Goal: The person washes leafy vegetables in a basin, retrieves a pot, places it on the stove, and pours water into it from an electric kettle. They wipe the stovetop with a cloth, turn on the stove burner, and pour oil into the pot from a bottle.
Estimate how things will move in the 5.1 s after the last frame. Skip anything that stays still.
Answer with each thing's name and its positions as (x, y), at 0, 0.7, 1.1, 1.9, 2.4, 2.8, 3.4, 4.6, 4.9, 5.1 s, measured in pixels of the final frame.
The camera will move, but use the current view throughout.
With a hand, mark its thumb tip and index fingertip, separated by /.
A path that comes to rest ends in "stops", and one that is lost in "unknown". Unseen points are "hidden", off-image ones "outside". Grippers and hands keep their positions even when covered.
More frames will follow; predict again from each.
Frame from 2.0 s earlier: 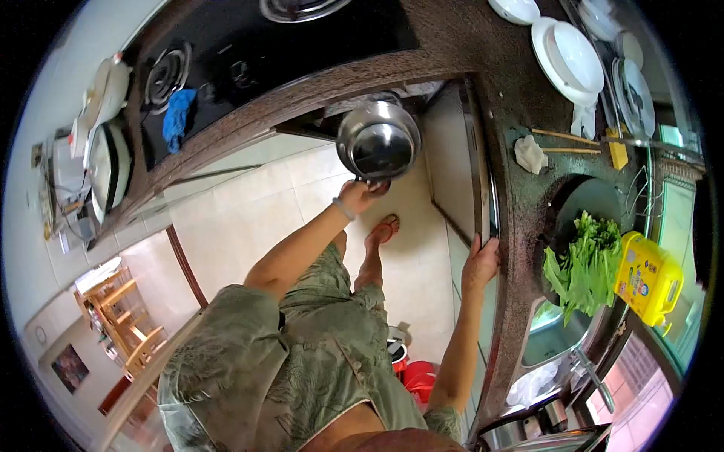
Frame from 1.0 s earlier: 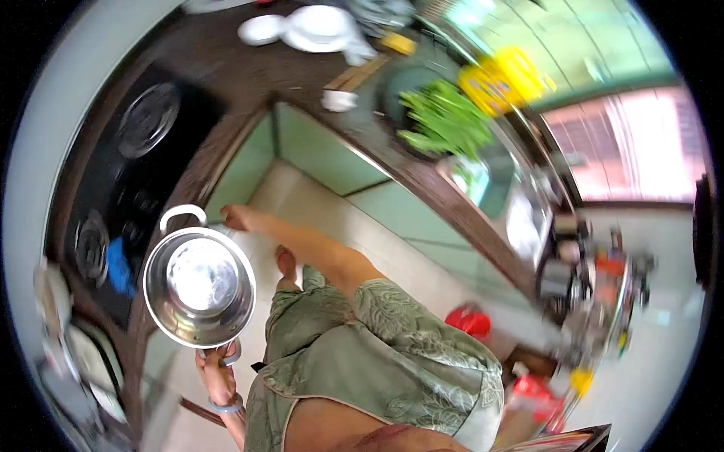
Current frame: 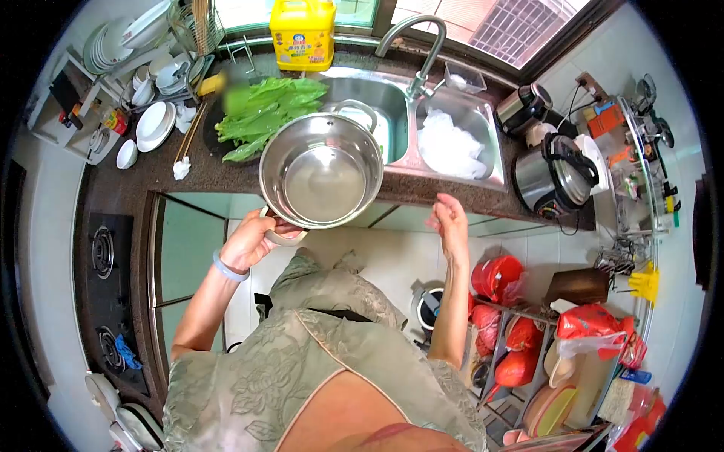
stainless steel two-handled pot: (321, 171) (359, 104) (368, 97) (366, 92) (393, 106) (395, 122) (333, 157) (82, 256) (81, 253) (82, 250)
metal faucet lever: (432, 89) (434, 86) (434, 89) (436, 84) (443, 66) hidden hidden hidden hidden hidden
left hand: (277, 225)/(293, 209) (335, 132)/(345, 126) (357, 122)/(360, 118) (369, 120)/(370, 114) (384, 139)/(392, 135) (370, 153)/(395, 155) (301, 204)/(323, 192) (91, 286)/(90, 277) (86, 284)/(85, 274) (85, 282)/(85, 272)
right hand: (438, 206)/(439, 196) (441, 92)/(442, 94) (436, 82)/(435, 84) (424, 83)/(427, 85) (416, 121)/(426, 111) (366, 109)/(381, 97) (282, 168)/(298, 144) (89, 236)/(93, 238) stops

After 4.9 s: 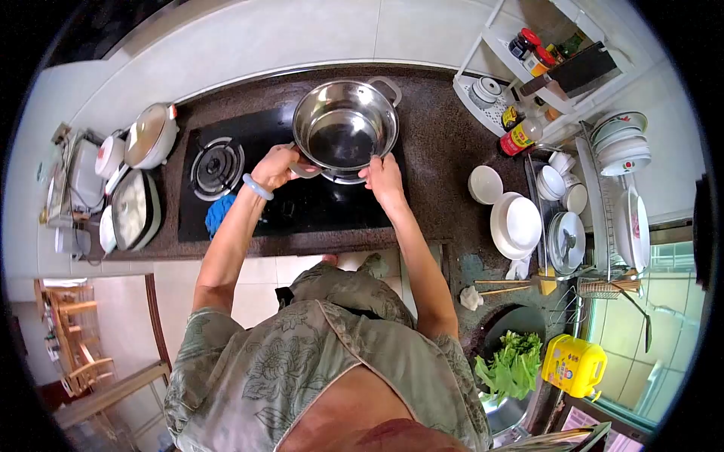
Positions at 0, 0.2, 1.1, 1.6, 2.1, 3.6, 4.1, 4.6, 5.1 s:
blue cloth: (218, 212) (218, 212) (218, 212) (218, 212) (218, 212) (218, 212) (229, 207) (411, 233) (406, 213)
left hand: (300, 161)/(314, 148) (299, 146)/(316, 136) (295, 121)/(301, 118) (273, 137)/(264, 135) (275, 195)/(262, 193) (243, 208)/(241, 194) (228, 206)/(222, 203) (400, 229)/(398, 222) (404, 228)/(401, 211)
right hand: (375, 155)/(373, 157) (372, 146)/(371, 151) (403, 176)/(417, 168) (413, 145)/(421, 134) (405, 101)/(410, 94) (472, 381)/(471, 381) (471, 434)/(472, 431) outside/(463, 450) (492, 407)/(493, 401)

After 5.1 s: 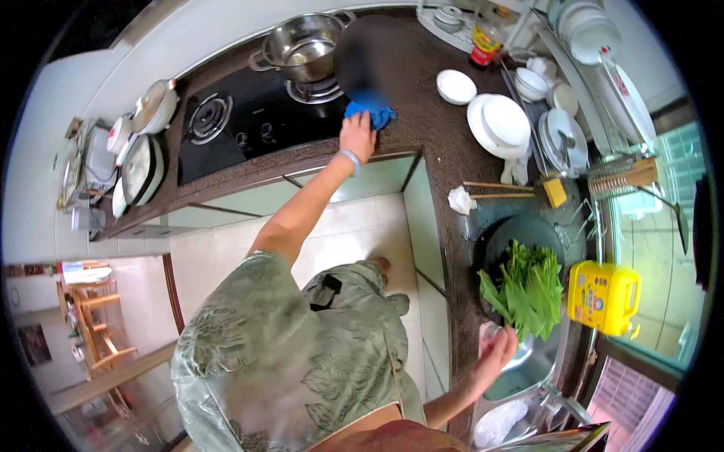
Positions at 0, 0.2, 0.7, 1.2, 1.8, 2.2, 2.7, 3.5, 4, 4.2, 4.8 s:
blue cloth: (371, 113) (367, 118) (331, 116) (308, 101) (357, 65) (370, 65) (354, 30) (325, 24) (381, 17) (401, 24) (378, 49)
left hand: (373, 130)/(367, 113) (362, 144)/(361, 124) (306, 133)/(312, 119) (309, 123)/(310, 115) (332, 113)/(336, 99) (307, 128)/(303, 110) (305, 126)/(301, 111) unknown
right hand: (503, 333)/(505, 327) (439, 219)/(441, 207) (341, 124)/(342, 111) (318, 112)/(319, 103) (359, 55)/(358, 47) (374, 67)/(369, 60) (338, 37)/(333, 32) (323, 34)/(322, 24) (382, 23)/(385, 18) (401, 18)/(403, 14) (387, 51)/(382, 45)

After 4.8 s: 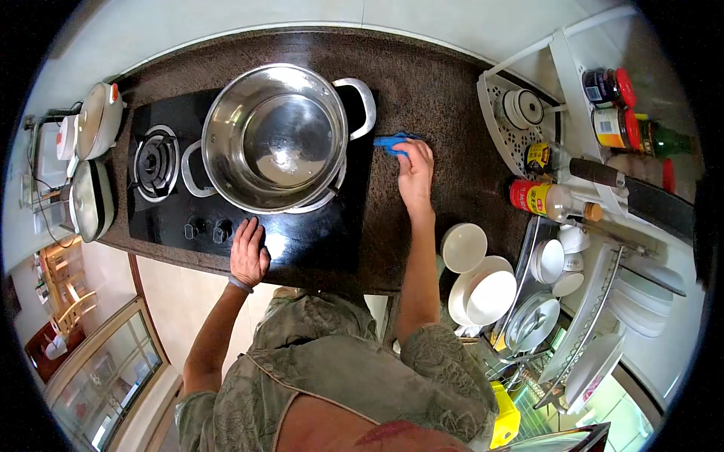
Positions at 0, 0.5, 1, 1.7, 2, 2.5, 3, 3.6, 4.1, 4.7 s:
blue cloth: (394, 144) (393, 103) (397, 200) (387, 240) (347, 260) (354, 199) (382, 156) (392, 249) (376, 271) (326, 269)
left hand: (262, 247)/(260, 226) (262, 249)/(261, 228) (261, 252)/(259, 232) (262, 253)/(257, 234) (256, 258)/(251, 239) (258, 254)/(248, 237) (259, 254)/(249, 239) (255, 260)/(252, 243) (255, 266)/(252, 253) (218, 311)/(216, 300)
right hand: (406, 149)/(404, 138) (383, 111)/(385, 93) (412, 203)/(413, 186) (371, 248)/(390, 238) (343, 266)/(348, 251) (351, 207)/(364, 189) (378, 161)/(387, 142) (378, 257)/(386, 242) (383, 279)/(394, 263) (326, 279)/(328, 263)

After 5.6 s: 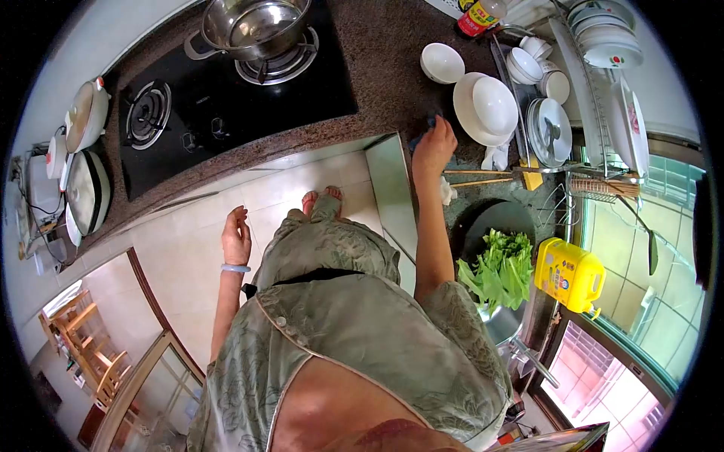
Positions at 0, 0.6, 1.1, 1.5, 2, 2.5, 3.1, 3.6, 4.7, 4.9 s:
blue cloth: (424, 133) (385, 83) (339, 90) (300, 100) (252, 115) (186, 83) (194, 49) (141, 165) (106, 140) (108, 183)
left hand: (241, 223)/(242, 208) (239, 218)/(241, 204) (240, 218)/(243, 203) (231, 227)/(230, 212) (224, 244)/(220, 232) (184, 245)/(180, 234) (165, 252)/(163, 243) (123, 221)/(118, 213) (127, 205)/(119, 199) (129, 205)/(123, 202)
right hand: (427, 131)/(434, 117) (383, 95)/(386, 82) (434, 143)/(447, 140) (351, 105)/(346, 89) (260, 127)/(248, 110) (191, 94)/(188, 84) (196, 62)/(192, 52) (143, 173)/(142, 171) (113, 145)/(111, 143) (115, 190)/(116, 189)

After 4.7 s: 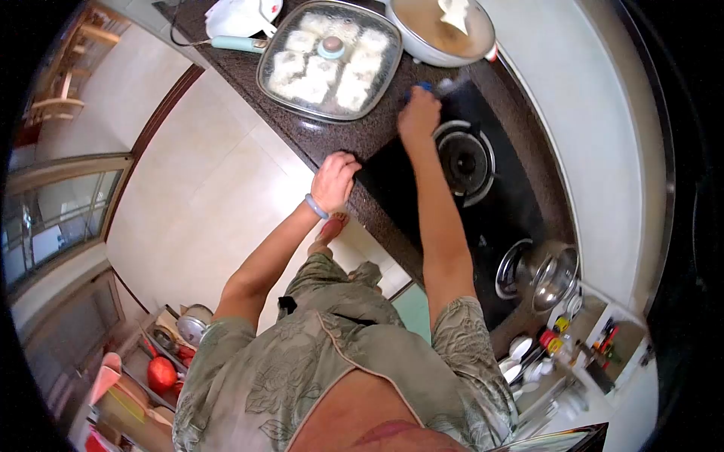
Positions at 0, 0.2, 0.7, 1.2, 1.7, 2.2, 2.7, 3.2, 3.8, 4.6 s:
blue cloth: (421, 89) (374, 130) (404, 255) (487, 341) (489, 360) stops
left hand: (352, 179)/(360, 168) (345, 172)/(349, 163) (364, 219)/(371, 207) (402, 306)/(414, 302) (434, 362)/(438, 361) (409, 424)/(410, 427) outside outside outside outside
right hand: (413, 103)/(415, 96) (367, 148)/(366, 147) (395, 265)/(397, 258) (481, 347)/(490, 344) (428, 405)/(430, 402) outside outside outside outside outside

